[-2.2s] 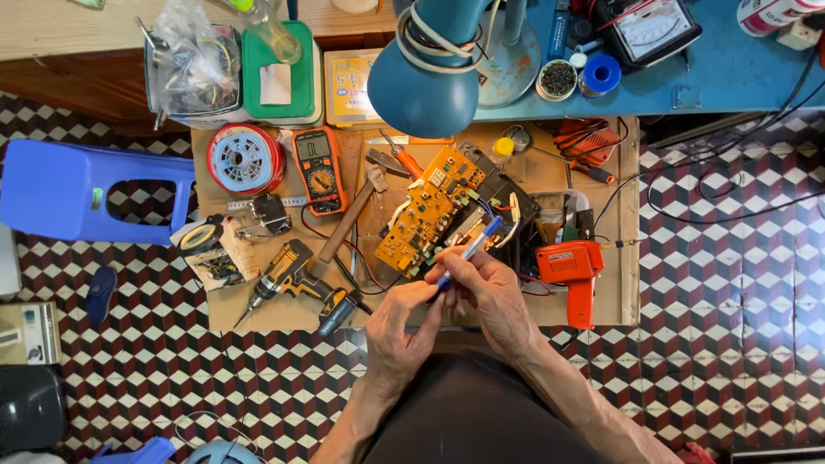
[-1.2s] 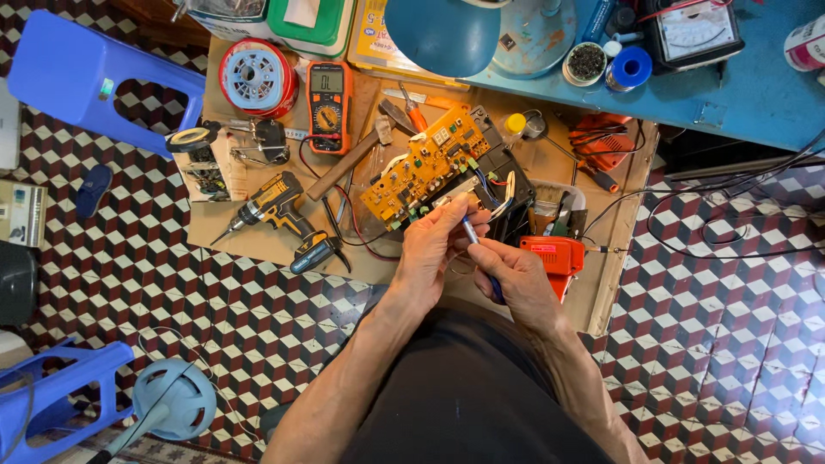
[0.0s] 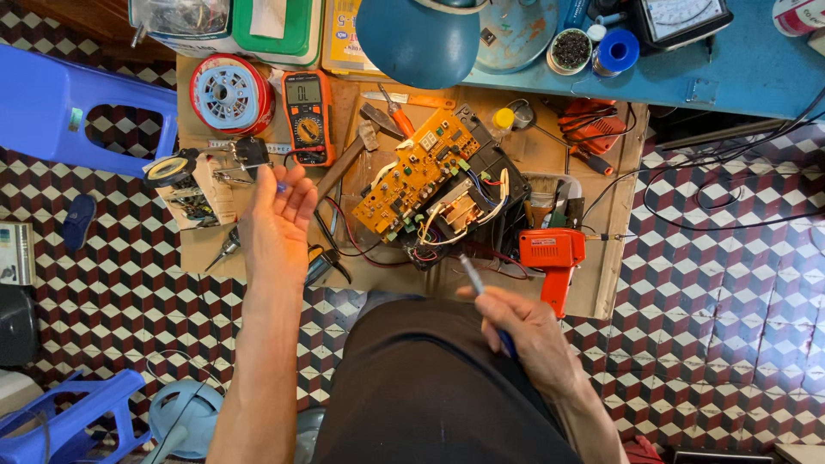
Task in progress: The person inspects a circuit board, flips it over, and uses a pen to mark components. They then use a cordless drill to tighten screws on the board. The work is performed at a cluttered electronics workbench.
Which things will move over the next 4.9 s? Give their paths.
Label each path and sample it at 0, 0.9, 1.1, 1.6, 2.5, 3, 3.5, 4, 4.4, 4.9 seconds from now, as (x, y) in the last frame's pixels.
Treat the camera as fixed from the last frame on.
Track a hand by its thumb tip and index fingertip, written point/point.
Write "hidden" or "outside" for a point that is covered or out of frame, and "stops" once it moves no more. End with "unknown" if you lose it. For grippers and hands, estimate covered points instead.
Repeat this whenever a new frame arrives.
blue and white pen: (487, 304) (563, 176) (531, 168) (521, 160) (521, 143) (518, 152) stops
yellow circuit board: (416, 173) (428, 161) (430, 159) (425, 164) stops
left hand: (264, 175)/(283, 174) (446, 193)/(417, 147) (445, 195)/(420, 147) (441, 197)/(403, 135) stops
right hand: (487, 302)/(464, 298) (555, 175)/(543, 173) (520, 166)/(514, 158) (499, 157)/(498, 149) (493, 146)/(494, 144) (490, 157)/(493, 152) stops

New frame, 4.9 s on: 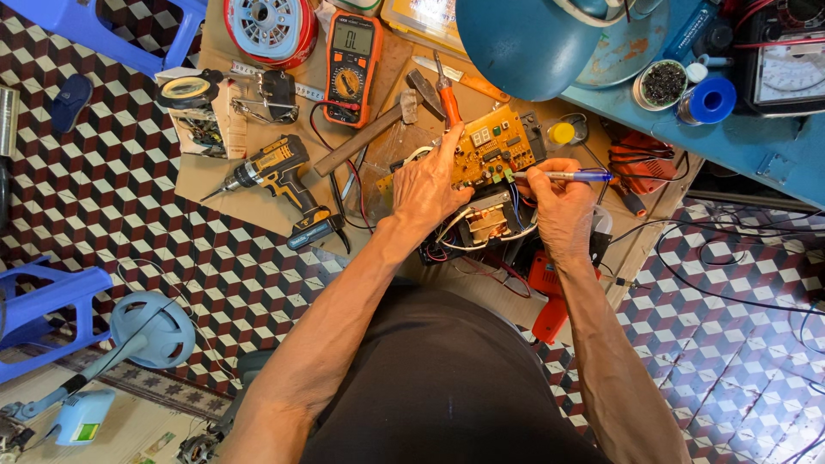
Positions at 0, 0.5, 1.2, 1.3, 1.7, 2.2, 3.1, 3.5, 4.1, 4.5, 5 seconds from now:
blue and white pen: (563, 175) (562, 176) (563, 174) (562, 175) (562, 175) (561, 174) (582, 260) (498, 281) (453, 270) (408, 201) (398, 121)
small blue pen cap: hidden hidden hidden hidden hidden hidden hidden (452, 223) (433, 231) hidden hidden
yellow circuit board: (459, 161) (459, 161) (459, 160) (459, 161) (459, 161) (459, 161) (461, 165) (439, 169) stops
left hand: (469, 193)/(457, 122) (468, 192)/(456, 123) (468, 192)/(457, 122) (469, 192)/(457, 123) (468, 192)/(457, 122) (467, 192)/(457, 124) (432, 184)/(443, 162) (447, 196)/(456, 179) (424, 200)/(434, 183) (373, 165)/(395, 156) (341, 115)/(356, 121)
right hand: (534, 171)/(539, 168) (534, 172)/(540, 169) (533, 170)/(539, 166) (534, 170)/(539, 166) (533, 171)/(539, 167) (534, 171)/(539, 167) (556, 244)/(560, 234) (473, 269)/(482, 250) (415, 258)/(421, 246) (369, 204)/(376, 187) (399, 125)/(406, 107)

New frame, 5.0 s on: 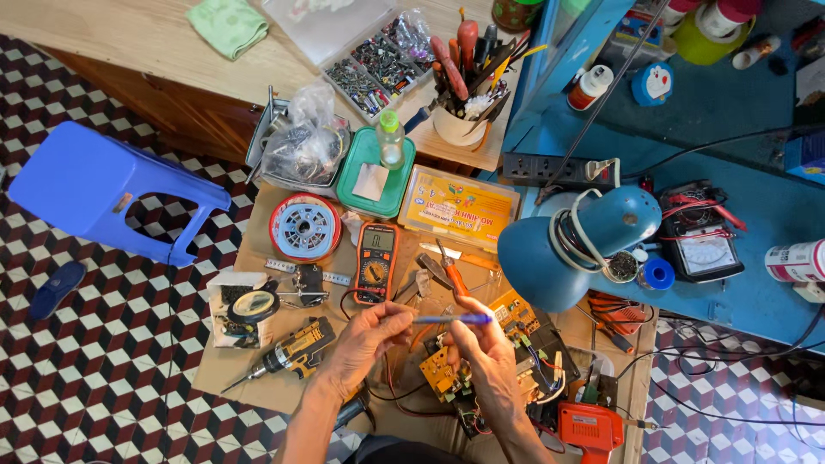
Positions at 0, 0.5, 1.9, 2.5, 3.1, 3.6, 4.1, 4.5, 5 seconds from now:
blue and white pen: (451, 318) (457, 296) hidden hidden hidden hidden hidden hidden hidden
yellow circuit board: (477, 343) (477, 343) (477, 343) (493, 336) (491, 342) (490, 351) (490, 352) (490, 357) (490, 360)
green connector with red and blue wires: (523, 342) (523, 342) (523, 342) (523, 342) (547, 350) (537, 353) stops
left hand: (404, 317)/(412, 316) (456, 311)/(468, 273) (460, 128)/(453, 111) (489, 344)/(472, 319) (484, 339)/(472, 316) (481, 339)/(481, 321) (482, 345)/(482, 322) (482, 347)/(483, 328) (485, 349)/(486, 335)
right hand: (459, 327)/(456, 307) (449, 309)/(457, 284) (599, 379)/(602, 369) (550, 357)/(556, 357) (560, 362)/(549, 350) (543, 365)/(545, 353) (540, 367)/(544, 355) stops

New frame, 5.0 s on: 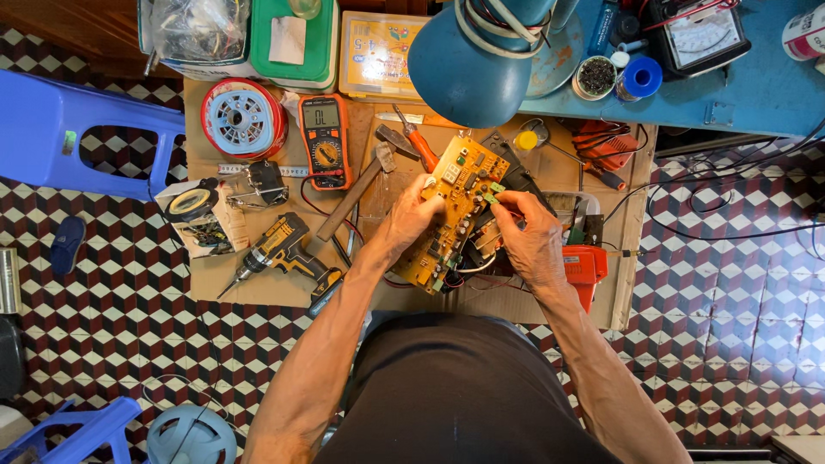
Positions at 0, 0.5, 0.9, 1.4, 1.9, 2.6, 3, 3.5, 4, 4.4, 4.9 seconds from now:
yellow circuit board: (449, 213) (450, 214) (454, 208) (453, 203) (449, 208) (448, 211) (451, 215) (454, 215) (461, 190) stops
left hand: (442, 202)/(445, 190) (454, 194)/(454, 189) (463, 186)/(461, 182) (468, 184)/(467, 174) (472, 180)/(468, 177) (473, 180)/(469, 182) (477, 181)/(473, 177) (480, 177)/(476, 172) (491, 168)/(485, 164) (498, 158)/(477, 140) (367, 221)/(360, 210)
right hand: (495, 209)/(499, 199) (495, 216)/(501, 204) (498, 210)/(504, 201) (499, 209)/(505, 203) (493, 211)/(500, 204) (497, 209)/(501, 202) (499, 209)/(504, 201) (501, 207)/(507, 196) (569, 212)/(559, 204) (560, 214)/(551, 207) (545, 199)/(548, 204)

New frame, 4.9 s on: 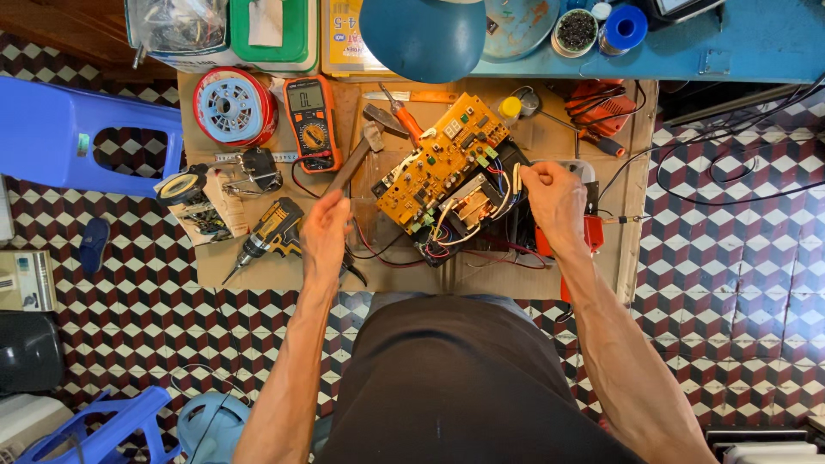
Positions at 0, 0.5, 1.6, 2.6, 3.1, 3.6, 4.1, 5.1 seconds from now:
yellow circuit board: (441, 161) (441, 161) (428, 168) (427, 166) (430, 168) (417, 172) stops
left hand: (343, 203)/(338, 193) (362, 238)/(359, 229) (368, 211)/(372, 197) (363, 205)/(381, 213) (361, 203)/(379, 209) (349, 197)/(375, 197) (346, 192)/(378, 197) (389, 197)/(400, 194)
right hand: (523, 170)/(529, 175) (519, 174)/(519, 173) (507, 245)/(515, 231) (447, 258)/(443, 248) (418, 253)/(426, 239) (400, 235)/(420, 224) (415, 242)/(420, 234) (411, 237)/(420, 221)

